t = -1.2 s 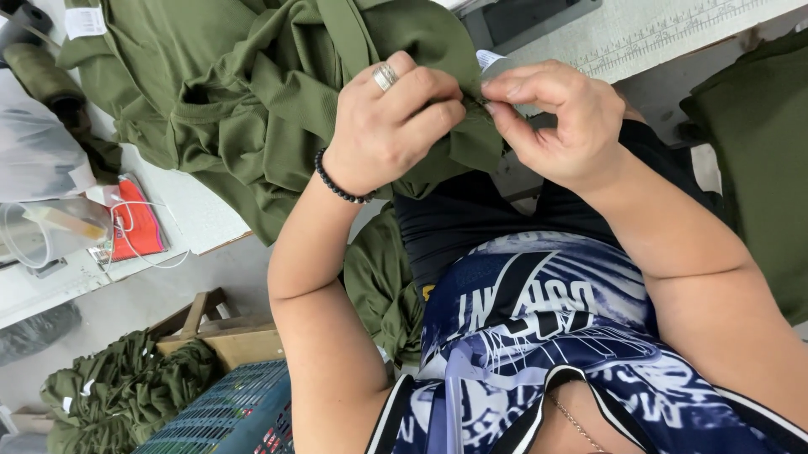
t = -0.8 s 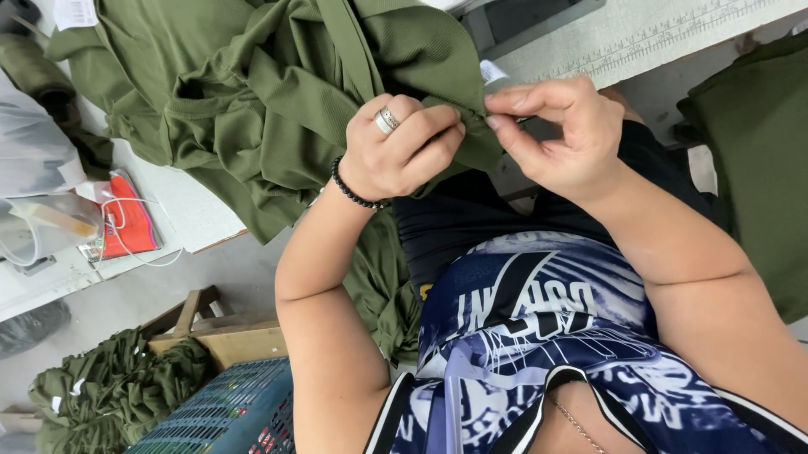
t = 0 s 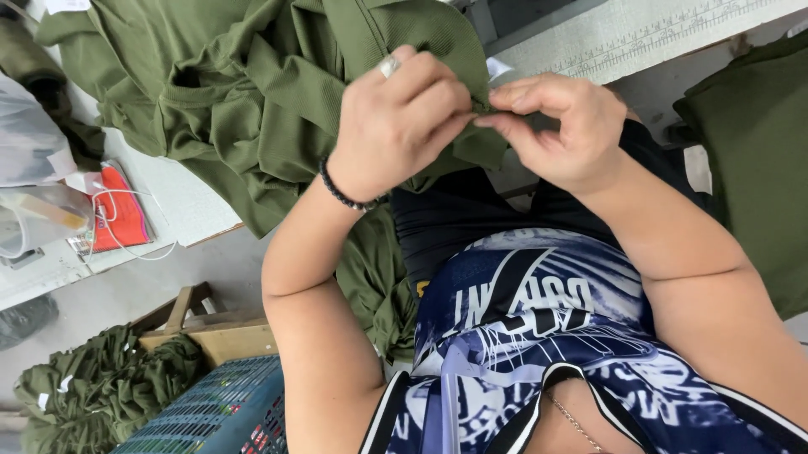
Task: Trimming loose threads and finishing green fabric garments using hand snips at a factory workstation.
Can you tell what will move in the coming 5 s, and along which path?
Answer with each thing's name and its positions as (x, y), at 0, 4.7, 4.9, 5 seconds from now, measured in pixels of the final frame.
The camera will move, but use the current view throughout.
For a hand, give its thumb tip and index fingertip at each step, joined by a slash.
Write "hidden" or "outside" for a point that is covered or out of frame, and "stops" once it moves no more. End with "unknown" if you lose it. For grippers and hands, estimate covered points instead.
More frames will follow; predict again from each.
olive green garment: (303, 101) (298, 174) (313, 132) (323, 121)
left hand: (474, 98)/(455, 104) (277, 50)/(248, 45) (306, 42)/(292, 28) (313, 29)/(314, 28)
right hand: (477, 118)/(500, 107) (354, 89)/(337, 91) (390, 65)/(373, 66) (404, 54)/(388, 52)

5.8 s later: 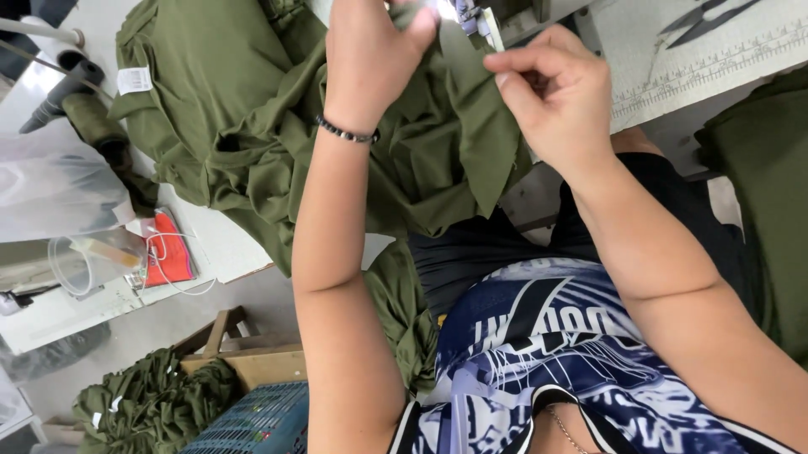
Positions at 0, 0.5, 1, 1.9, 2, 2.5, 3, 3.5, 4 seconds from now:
olive green garment: (404, 145) (407, 132) (427, 149) (377, 147) (378, 145) (348, 151) (356, 146) (345, 149) (340, 159)
right hand: (500, 69)/(489, 60) (481, 56)/(489, 47) (487, 60)/(516, 40) (506, 106)/(496, 118) (494, 112)/(494, 117) (484, 124)/(490, 127) (482, 124)/(499, 129) (492, 121)/(504, 122) (488, 114)/(501, 106)

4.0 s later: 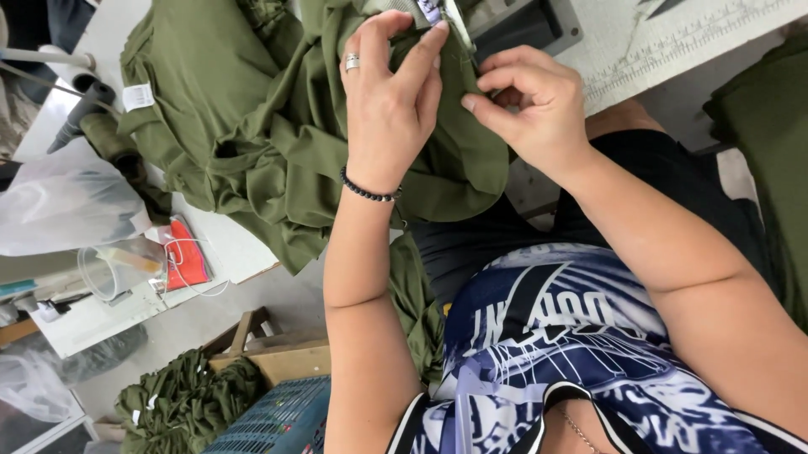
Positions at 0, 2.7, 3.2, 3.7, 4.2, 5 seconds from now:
olive green garment: (322, 151) (395, 127) (390, 126) (318, 155) (373, 150) (348, 205)
left hand: (427, 49)/(439, 24) outside/(334, 4) outside (312, 104)/(329, 108) (355, 209)/(338, 203) (334, 239)/(332, 220)
right hand: (468, 95)/(480, 87) (533, 86)/(524, 94) (543, 84)/(532, 99) (545, 66)/(531, 72) (533, 90)/(509, 74) (444, 236)/(417, 216)

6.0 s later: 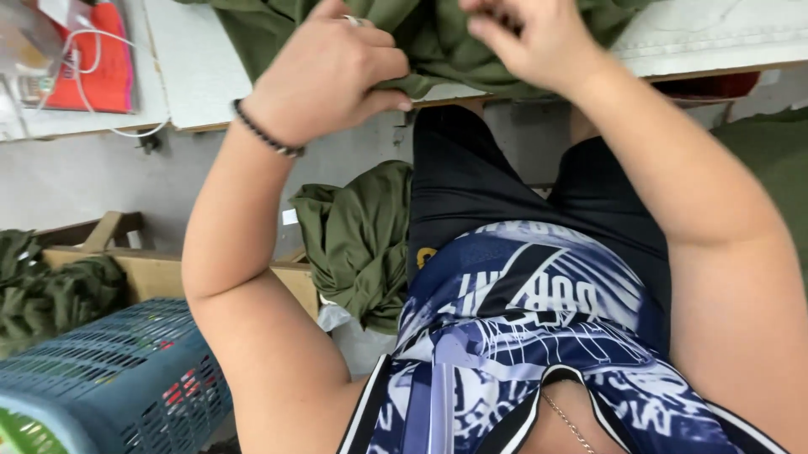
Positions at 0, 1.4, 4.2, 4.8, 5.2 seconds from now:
olive green garment: (436, 44) (416, 51) (428, 61) (474, 89) (488, 74)
left hand: (410, 104)/(390, 81) (392, 108)/(399, 123) (372, 291)/(380, 293) (387, 351)/(383, 356) (420, 326)/(418, 330)
right hand: (473, 33)/(471, 13) (429, 132)/(451, 119) outside (589, 43)/(586, 15) (578, 20)/(586, 71)

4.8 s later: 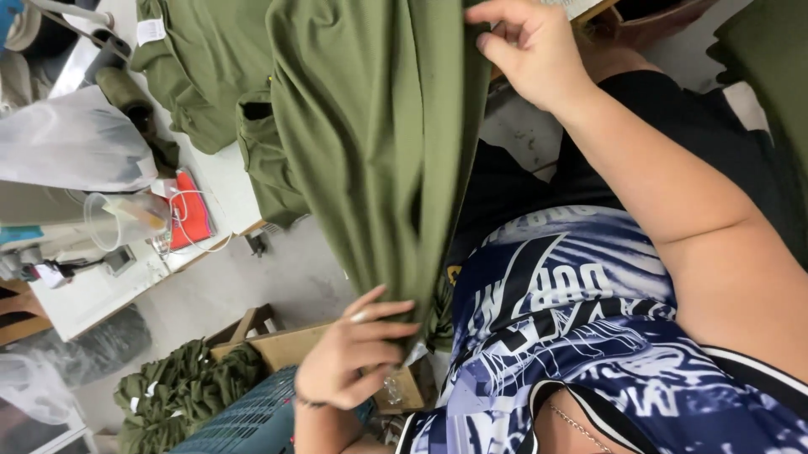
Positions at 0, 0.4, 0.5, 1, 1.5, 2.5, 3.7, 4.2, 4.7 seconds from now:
olive green garment: (379, 126) (394, 107) (395, 105) (399, 106) (407, 102) (413, 80) (419, 101) (415, 82) (410, 64)
left hand: (389, 365)/(394, 371) (429, 337)/(432, 341) (424, 344)/(427, 349) (444, 337)/(448, 339) (468, 335)/(470, 345) (506, 270)/(513, 266) (530, 275)/(530, 268) (533, 236)/(529, 231) (511, 173)/(510, 167)
right hand: (482, 35)/(462, 18) (457, 25)/(489, 59) (466, 22)/(481, 56) (463, 6)/(518, 30) (487, 90)/(490, 107) (471, 52)/(491, 61) (484, 53)/(497, 65) (477, 2)/outside (474, 5)/outside

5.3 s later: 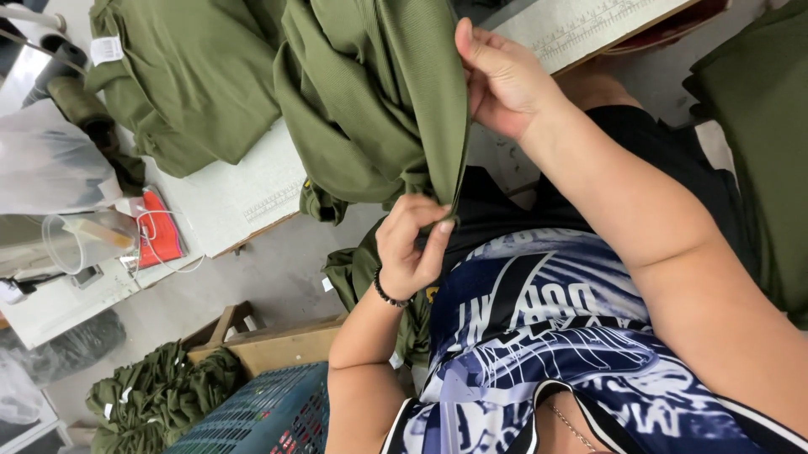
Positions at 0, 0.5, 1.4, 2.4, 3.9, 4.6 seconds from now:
olive green garment: (372, 107) (370, 108) (376, 93) (339, 79) (303, 96) (289, 89)
left hand: (446, 220)/(447, 215) (457, 210)/(457, 202) (480, 194)/(478, 190) (446, 73)/(442, 92) (426, 56)/(410, 62) (398, 48)/(383, 51)
right hand: (459, 27)/(435, 38) (437, 36)/(453, 23) (447, 41)/(481, 37) outside/(454, 1) (441, 1)/(450, 10) (425, 13)/outside

